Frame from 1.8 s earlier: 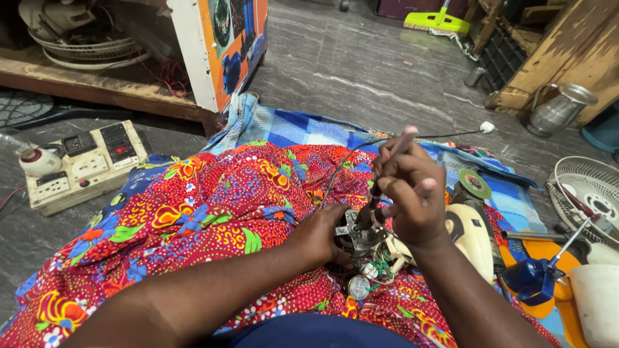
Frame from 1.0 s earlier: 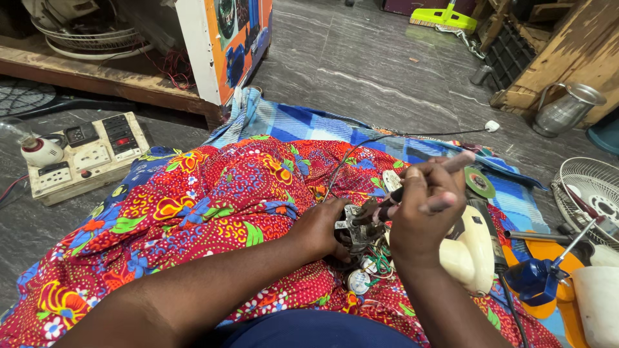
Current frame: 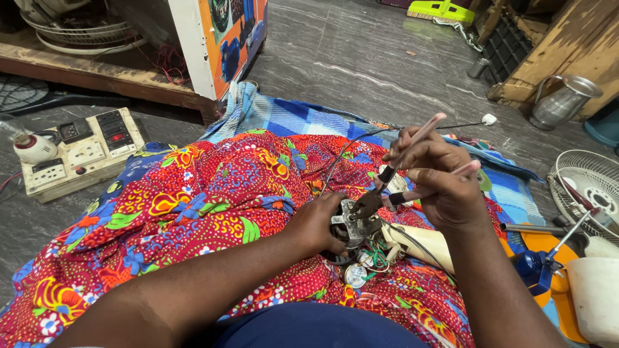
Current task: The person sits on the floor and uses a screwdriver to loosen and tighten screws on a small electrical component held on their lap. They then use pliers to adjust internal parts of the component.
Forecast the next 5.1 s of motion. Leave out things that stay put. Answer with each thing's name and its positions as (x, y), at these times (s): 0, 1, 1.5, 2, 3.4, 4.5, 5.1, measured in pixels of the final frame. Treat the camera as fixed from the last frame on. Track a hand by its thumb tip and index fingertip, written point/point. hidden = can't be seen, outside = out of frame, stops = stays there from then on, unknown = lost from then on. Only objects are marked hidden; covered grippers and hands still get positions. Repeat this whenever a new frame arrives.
pink-handled pliers: (395, 187) (380, 186) (384, 190) (378, 185) (383, 184) (425, 193) (508, 262)
metal fan motor with attached cream stand: (354, 224) (355, 222) (354, 221) (355, 220) (355, 223) (355, 224) (394, 185)
left hand: (342, 255)/(345, 197) (353, 247)/(346, 194) (353, 247)/(344, 194) (354, 247)/(345, 194) (353, 250)/(343, 196) (341, 254)/(340, 192) (393, 209)/(376, 151)
right hand: (415, 179)/(404, 167) (414, 165)/(413, 126) (417, 150)/(436, 122) (423, 173)/(400, 124) (417, 166)/(421, 121) (491, 148)/(518, 123) (599, 222)/(584, 215)

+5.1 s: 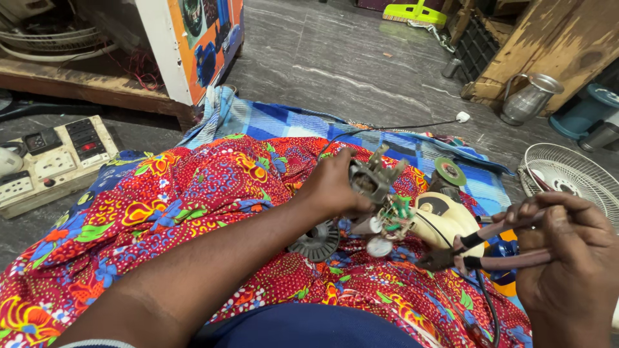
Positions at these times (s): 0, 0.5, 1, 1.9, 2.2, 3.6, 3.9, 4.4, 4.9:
pink-handled pliers: (476, 252) (461, 293) (415, 265) (402, 293) hidden (420, 309) stops
metal fan motor with attached cream stand: (370, 184) (335, 211) (343, 237) (342, 233) (343, 233) (335, 211) (332, 209) (318, 210) (323, 206)
left hand: (370, 207)/(352, 151) (336, 187)/(325, 201) (344, 215)/(327, 231) (344, 209)/(326, 228) (343, 207)/(326, 225) (314, 182)/(319, 216) (310, 182)/(313, 207) (300, 179)/(301, 210) (306, 180)/(308, 207)
right hand: (555, 210)/(542, 204) (461, 247)/(453, 237) (387, 268)/(391, 250) (385, 306)/(397, 270) (358, 276)/(372, 277) (362, 200)/(372, 207) (351, 192)/(362, 195) (337, 193)/(344, 191) (337, 190)/(348, 188)

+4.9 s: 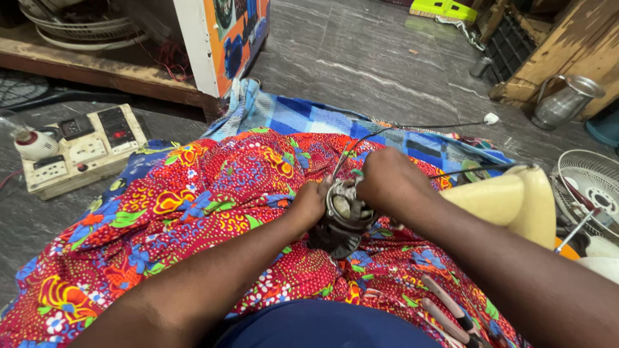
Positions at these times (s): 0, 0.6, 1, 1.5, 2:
left hand: (331, 177)/(331, 205) (338, 176)/(333, 197) (336, 183)/(336, 206) (351, 236)/(349, 175) (350, 239)/(353, 183)
right hand: (365, 190)/(376, 188) (368, 181)/(379, 179) (362, 191)/(377, 191) (365, 187)/(375, 189) (457, 273)/(473, 270)

